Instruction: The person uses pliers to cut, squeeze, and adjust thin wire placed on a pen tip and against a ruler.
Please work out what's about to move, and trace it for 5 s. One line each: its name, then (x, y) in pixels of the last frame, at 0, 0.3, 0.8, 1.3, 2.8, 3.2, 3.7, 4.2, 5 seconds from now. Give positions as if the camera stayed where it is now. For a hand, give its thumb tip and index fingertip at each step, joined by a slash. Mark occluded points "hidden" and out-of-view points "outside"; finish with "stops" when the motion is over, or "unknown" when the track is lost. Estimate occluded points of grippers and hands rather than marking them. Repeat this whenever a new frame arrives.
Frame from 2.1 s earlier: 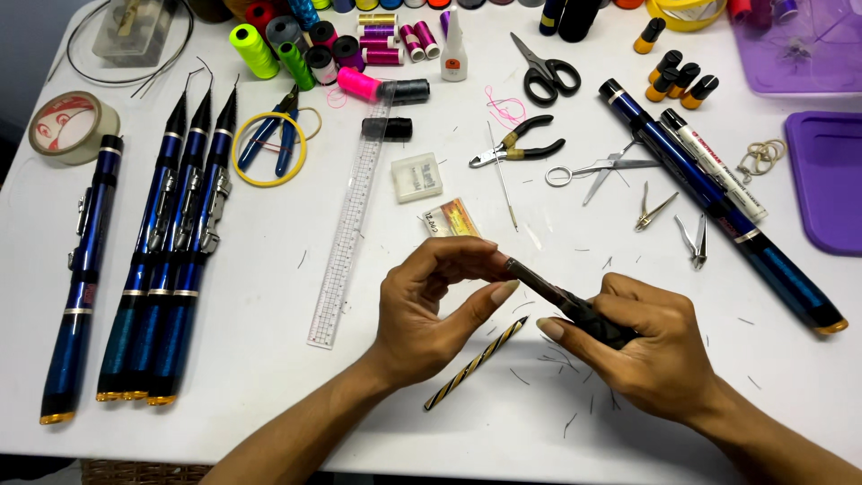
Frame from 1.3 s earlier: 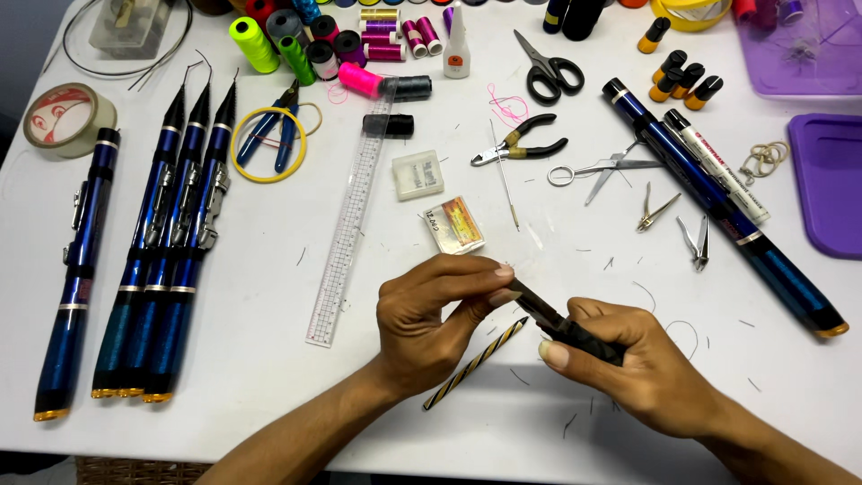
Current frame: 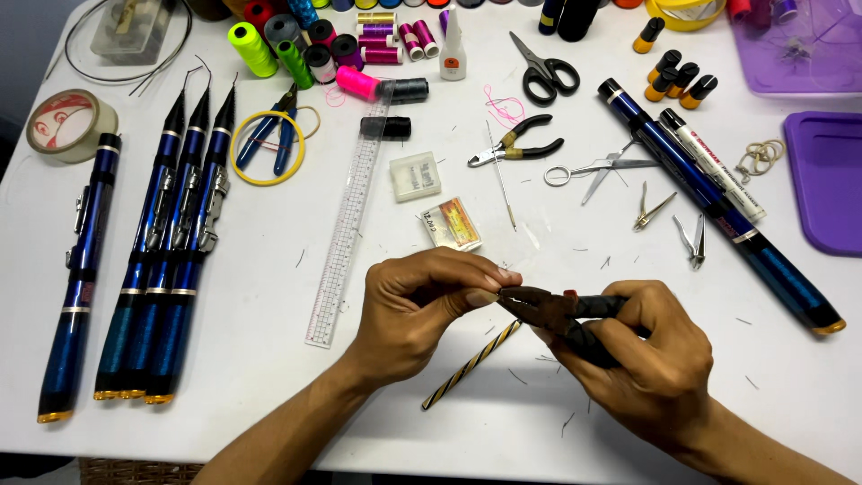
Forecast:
black-handled combination pliers: (568, 317) (563, 333) (564, 331) (570, 335) (556, 345) (604, 281) (592, 288) (590, 277) (572, 261)
black and gold striped pen-like rod: (473, 362) (473, 362) (473, 362) (473, 362) (473, 362) (473, 362) (473, 362) (473, 362) (518, 329)
left hand: (491, 294)/(492, 289) (490, 320)/(488, 312) (492, 321)/(486, 311) (490, 323)/(488, 313) (483, 341)/(485, 325) (493, 262)/(491, 262) (489, 257)/(486, 270) (480, 253)/(489, 251) (487, 366)/(496, 337)
right hand: (547, 327)/(592, 339) (540, 354)/(574, 353) (542, 345)/(597, 358) (557, 330)/(609, 362) (551, 349)/(602, 369) (585, 299)/(632, 320) (574, 309)/(621, 328) (574, 303)/(609, 308) (581, 295)/(586, 270)

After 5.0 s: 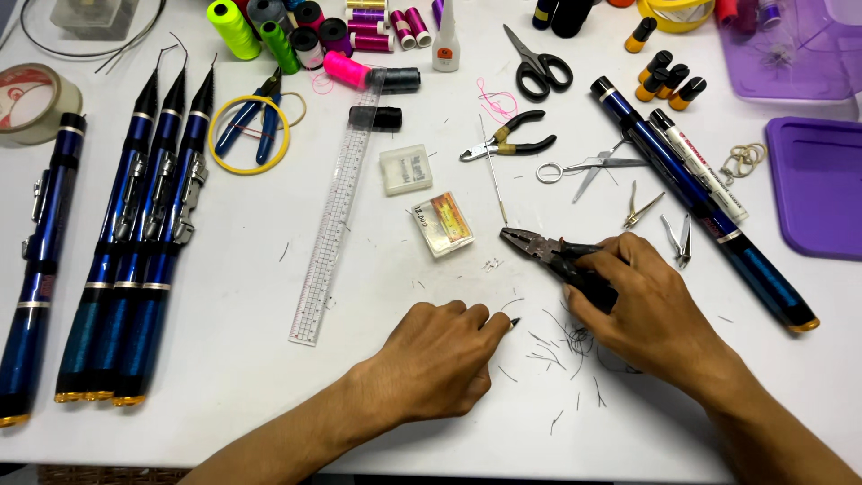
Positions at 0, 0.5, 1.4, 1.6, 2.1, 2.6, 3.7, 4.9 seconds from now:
black and gold striped pen-like rod: (509, 326) (461, 356) (461, 356) (461, 356) (461, 356) (461, 356) (461, 356) (519, 303)
small clear box with orange label: (442, 225) (444, 226) (436, 232) (429, 230) (423, 225) (424, 226) (438, 226) (444, 226)
left hand: (477, 364)/(486, 334) (456, 267)/(440, 200) (437, 218)/(432, 203) (430, 207)/(430, 197) (411, 197)/(422, 203) (413, 198)/(422, 202) (450, 229)/(448, 211) (510, 317)/(526, 293)
right hand: (570, 293)/(576, 268) (573, 287)/(580, 258) (480, 246)/(466, 236) (458, 235)/(447, 224) (459, 225)/(442, 221) (449, 231)/(440, 222) (505, 256)/(489, 243) (557, 302)/(544, 284)

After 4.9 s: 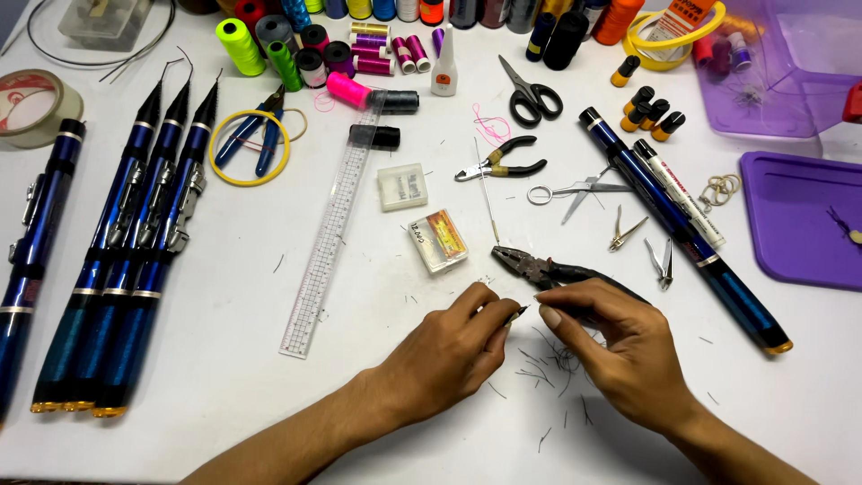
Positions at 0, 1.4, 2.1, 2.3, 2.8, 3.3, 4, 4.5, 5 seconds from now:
black and gold striped pen-like rod: (512, 318) hidden (456, 359) (454, 359) (457, 360) hidden hidden hidden (474, 371)
left hand: (502, 332)/(518, 308) (505, 317)/(528, 302) (502, 313)/(522, 289) (498, 312)/(520, 287) (503, 314)/(522, 291) (517, 353)/(553, 336) (513, 342)/(540, 325) (517, 343)/(543, 328) (520, 341)/(535, 321)
right hand: (549, 317)/(536, 300) (540, 313)/(554, 307) (562, 311)/(563, 306) (557, 314)/(559, 310) (556, 317)/(553, 312) (555, 360)/(541, 318) (546, 342)/(537, 331) (553, 338)/(539, 337) (556, 338)/(546, 342)

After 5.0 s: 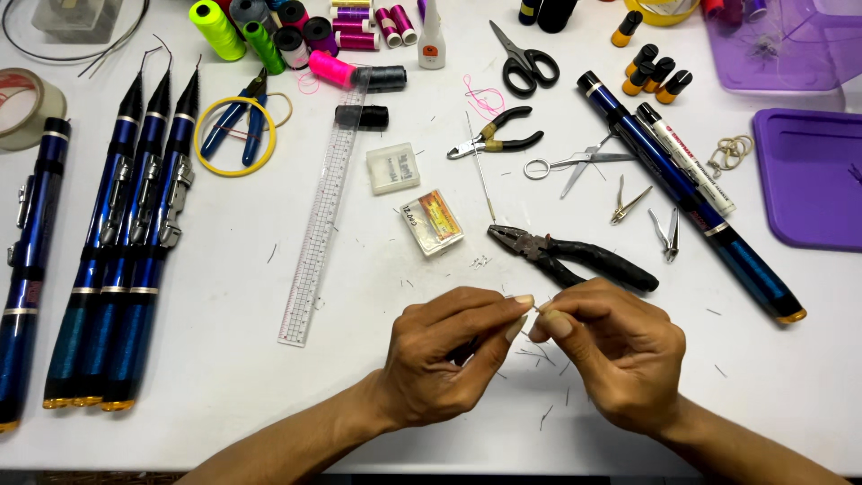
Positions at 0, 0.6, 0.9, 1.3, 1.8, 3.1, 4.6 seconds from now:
black-handled combination pliers: (556, 253) (556, 253) (556, 253) (557, 253) (576, 249) (567, 311) (571, 322)
black and gold striped pen-like rod: (465, 356) (471, 352) (470, 353) (448, 316) (440, 324) (442, 339) hidden
left hand: (513, 323)/(527, 302) (518, 327)/(533, 304) (520, 326)/(533, 302) (489, 290)/(501, 267) (486, 289)/(493, 272) (486, 306)/(494, 290) (480, 314)/(497, 298)
right hand: (551, 318)/(541, 322) (550, 308)/(552, 302) (550, 309)/(554, 302) (552, 270)/(570, 230) (583, 268)/(585, 243) (549, 338)/(597, 340) (552, 343)/(603, 341)

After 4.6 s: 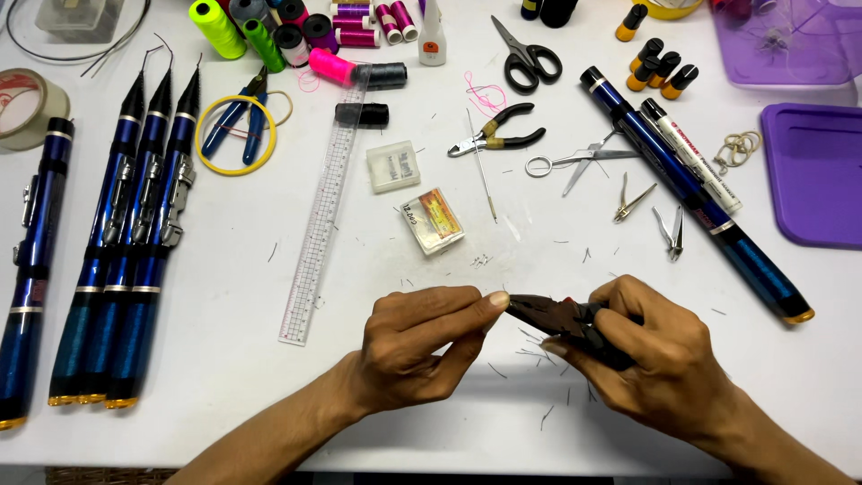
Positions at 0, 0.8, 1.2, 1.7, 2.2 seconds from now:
right hand: (553, 344)/(604, 342) (565, 312)/(628, 338) (550, 364)/(586, 369) (540, 346)/(596, 341) (543, 338)/(602, 341)

